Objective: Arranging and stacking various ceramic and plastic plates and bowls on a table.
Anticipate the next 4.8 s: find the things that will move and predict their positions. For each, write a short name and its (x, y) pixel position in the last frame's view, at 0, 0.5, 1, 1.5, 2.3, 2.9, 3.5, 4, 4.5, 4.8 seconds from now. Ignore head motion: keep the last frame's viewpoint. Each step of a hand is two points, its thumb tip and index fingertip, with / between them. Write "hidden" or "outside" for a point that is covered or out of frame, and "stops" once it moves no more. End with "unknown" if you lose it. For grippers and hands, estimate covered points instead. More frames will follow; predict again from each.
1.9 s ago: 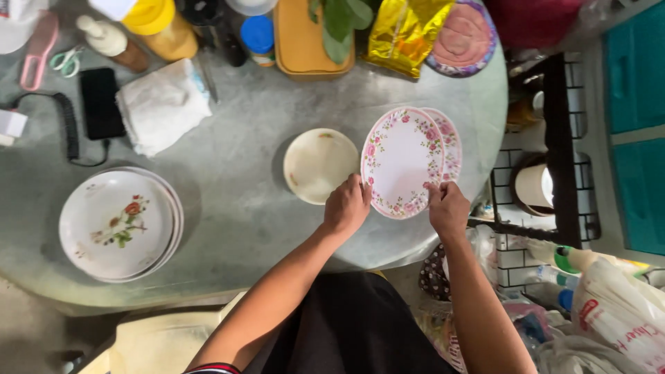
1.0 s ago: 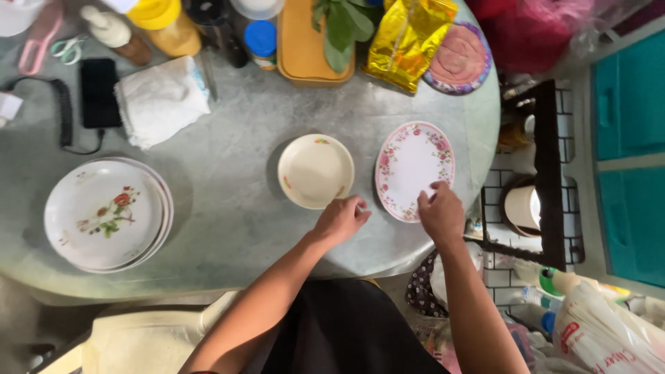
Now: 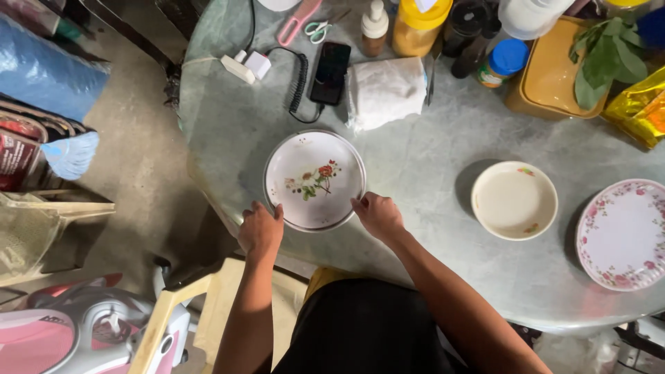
round white plate with red flower: (314, 180) (318, 177) (389, 181) (416, 161) (432, 162) (432, 162) (432, 162) hidden hidden hidden
round white plate with red flower: hidden hidden (324, 185) (324, 185) (324, 185) (307, 180) (369, 171) (440, 164) stops
left hand: (282, 204)/(266, 209) (280, 201)/(273, 209) (352, 191)/(345, 202) (395, 187)/(388, 187) (330, 230)/(337, 240) (283, 219)/(284, 227) (347, 198)/(341, 212) (405, 185)/(398, 193) (399, 199)/(388, 208) (354, 218)/(347, 230)
right hand: (353, 203)/(363, 211) (359, 196)/(366, 207) (433, 212)/(430, 226) (453, 199)/(449, 212) (367, 207)/(379, 215) (352, 204)/(352, 216) (409, 203)/(402, 211) (470, 202)/(465, 213) (449, 191)/(454, 201) (385, 196)/(394, 207)

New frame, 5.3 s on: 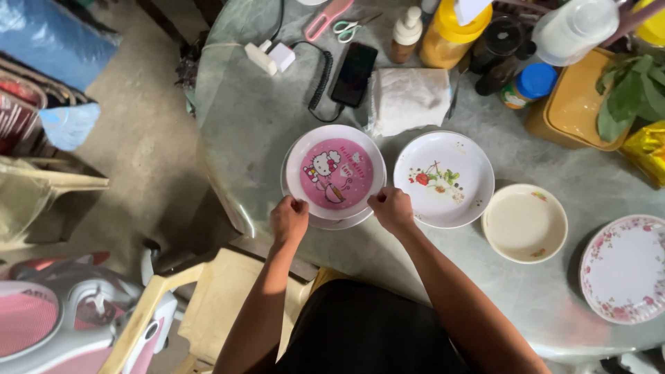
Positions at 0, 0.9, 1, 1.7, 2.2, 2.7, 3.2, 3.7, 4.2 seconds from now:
pink Hello Kitty plate: (336, 171) (476, 181) (474, 176) (471, 179) (471, 179) hidden hidden hidden hidden
large white plate with lily design: (330, 222) (330, 222) (330, 222) (347, 174) (393, 158) (463, 177) stops
small cream bowl: (525, 223) (525, 223) (525, 223) (525, 223) (525, 223) (525, 223) (525, 223) (551, 227) (534, 190)
left hand: (303, 199)/(298, 204) (419, 197)/(409, 204) (414, 202)/(404, 209) (317, 205)/(319, 219) (351, 188)/(345, 202) (416, 194)/(405, 203) (465, 247)/(461, 257) (523, 239)/(503, 248) (508, 209)/(493, 219)
right hand: (371, 197)/(376, 205) (494, 217)/(491, 231) (489, 214)/(489, 230) (382, 204)/(386, 210) (422, 204)/(421, 210) (481, 224)/(479, 232) (569, 248)/(578, 259) (599, 251)/(592, 266) (569, 227)/(551, 235)

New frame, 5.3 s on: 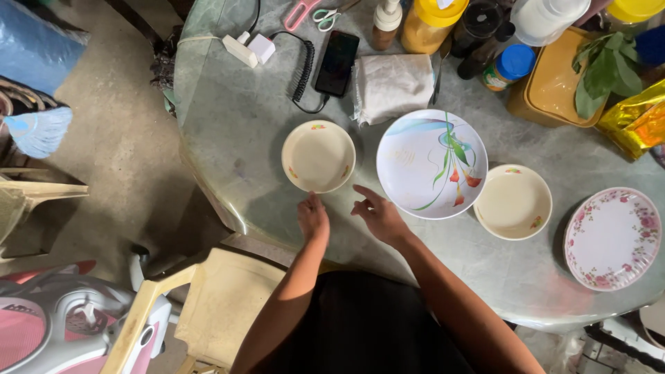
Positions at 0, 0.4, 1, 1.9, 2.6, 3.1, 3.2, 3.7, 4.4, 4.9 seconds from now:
small cream bowl: (513, 202) (513, 202) (521, 196) (510, 165) (273, 203) (252, 213) (248, 209) (284, 173) (323, 159) (325, 153)
left hand: (312, 193)/(318, 204) (435, 224)/(429, 235) (489, 212)/(480, 220) (454, 186)/(447, 191) (246, 228)/(248, 227) (224, 239)/(228, 239) (222, 238)/(223, 232) (259, 195)/(265, 195) (296, 167)/(297, 180) (392, 212)/(385, 231)
right hand: (358, 203)/(356, 186) (481, 213)/(478, 197) (532, 224)/(529, 230) (464, 202)/(477, 164) (277, 276)/(264, 232) (277, 256)/(261, 218) (266, 276)/(251, 235) (321, 251)/(316, 243) (366, 225)/(366, 214) (419, 233)/(413, 230)

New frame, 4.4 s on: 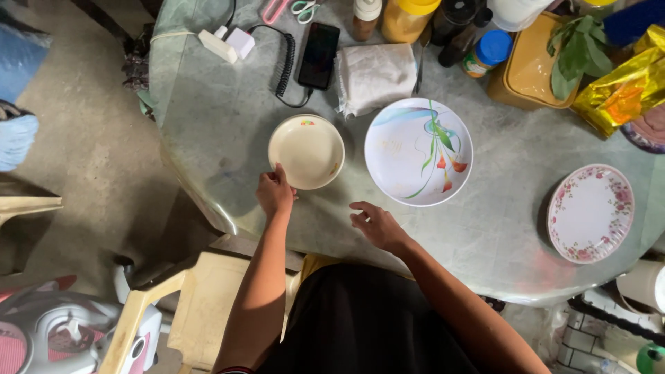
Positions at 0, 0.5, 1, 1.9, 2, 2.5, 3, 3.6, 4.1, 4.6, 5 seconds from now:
oval plate with pink floral rim: (590, 214) (590, 214) (590, 214) (588, 208) (584, 204) (502, 172) (498, 170) (577, 208) (586, 206) stops
large white plate with lily design: (418, 152) (418, 152) (418, 152) (418, 152) (418, 152) (418, 152) (418, 152) (418, 152) (418, 152) (423, 141) (426, 137)
left hand: (279, 162)/(282, 175) (379, 201)/(373, 220) (503, 223)/(484, 224) (543, 215)/(519, 217) (535, 211)/(511, 214) (457, 196)/(450, 192) (459, 198)/(454, 190) (529, 224)/(524, 215) (528, 215)/(520, 208) (367, 155)/(346, 153) (365, 156)/(356, 166)
right hand: (354, 216)/(354, 204) (406, 220)/(401, 217) (533, 230)/(529, 235) (598, 239)/(599, 257) (595, 235)/(596, 253) (524, 198)/(526, 211) (516, 199)/(517, 212) (584, 240)/(583, 253) (585, 235)/(581, 252) (451, 170)/(454, 180) (447, 169)/(452, 181)

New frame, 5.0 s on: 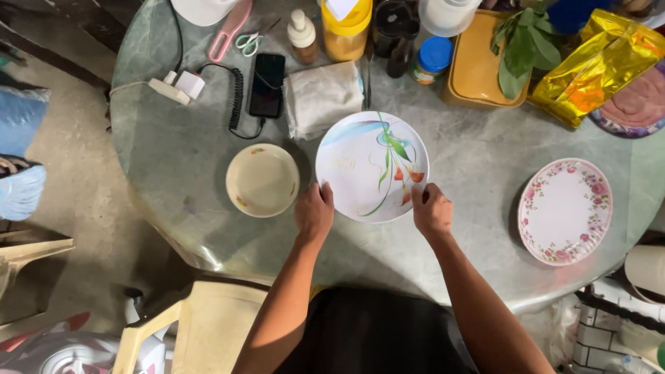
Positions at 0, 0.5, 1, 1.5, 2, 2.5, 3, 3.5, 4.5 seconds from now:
round white plate with red flower: hidden hidden hidden hidden hidden (363, 163) (363, 163) (363, 163) (458, 165)
pink Hello Kitty plate: hidden (360, 164) (360, 164) (360, 164) (373, 164) (464, 160) (553, 177) (613, 175) (613, 175)
large white plate with lily design: (372, 166) (487, 170) (530, 169) (526, 165) (526, 165) (526, 165) (526, 165) (526, 165) hidden
left hand: (327, 184)/(321, 194) (425, 195)/(414, 196) (432, 189)/(422, 188) (363, 196)/(359, 204) (334, 180)/(322, 182) (405, 168)/(391, 175) (441, 184)/(424, 188) (379, 194)/(366, 206) (411, 185)/(399, 194)
right hand: (414, 186)/(422, 197) (504, 194)/(507, 209) (517, 197)/(523, 207) (445, 202)/(454, 211) (407, 188)/(416, 194) (473, 193)/(479, 203) (519, 200)/(526, 211) (427, 200)/(436, 208) (486, 203)/(484, 218)

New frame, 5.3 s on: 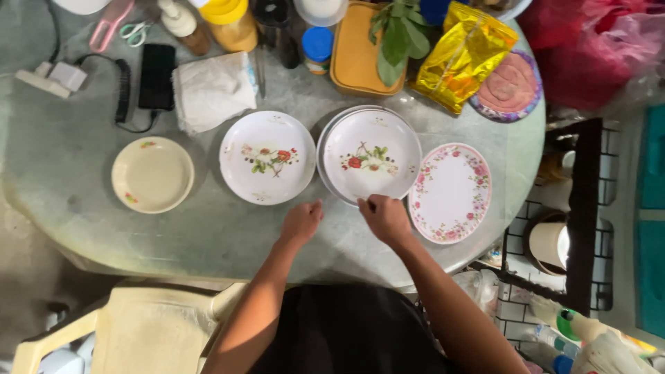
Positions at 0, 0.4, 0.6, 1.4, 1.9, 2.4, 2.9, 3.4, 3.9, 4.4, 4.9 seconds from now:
oval plate with pink floral rim: (450, 193) (450, 193) (450, 193) (450, 193) (450, 193) (462, 197) (493, 189) (304, 165) (263, 175) (263, 168) (263, 168)
round white plate with red flower: (267, 158) (267, 158) (266, 160) (362, 154) (382, 159) stops
left hand: (320, 200)/(318, 217) (250, 198)/(261, 210) (249, 190)/(252, 199) (327, 176)/(319, 182) (347, 186)/(350, 204) (427, 216)/(414, 216) (444, 205)/(429, 213) (271, 189)/(270, 199) (242, 202)/(242, 214) (274, 194)/(263, 200) (429, 211)/(414, 212)
right hand: (360, 200)/(371, 211) (307, 195)/(317, 202) (307, 190)/(312, 199) (384, 193)/(389, 208) (454, 204)/(460, 215) (482, 220)/(486, 235) (518, 216)/(504, 220) (334, 186)/(334, 196) (288, 190)/(299, 200) (329, 207)/(334, 219) (469, 217)/(473, 222)

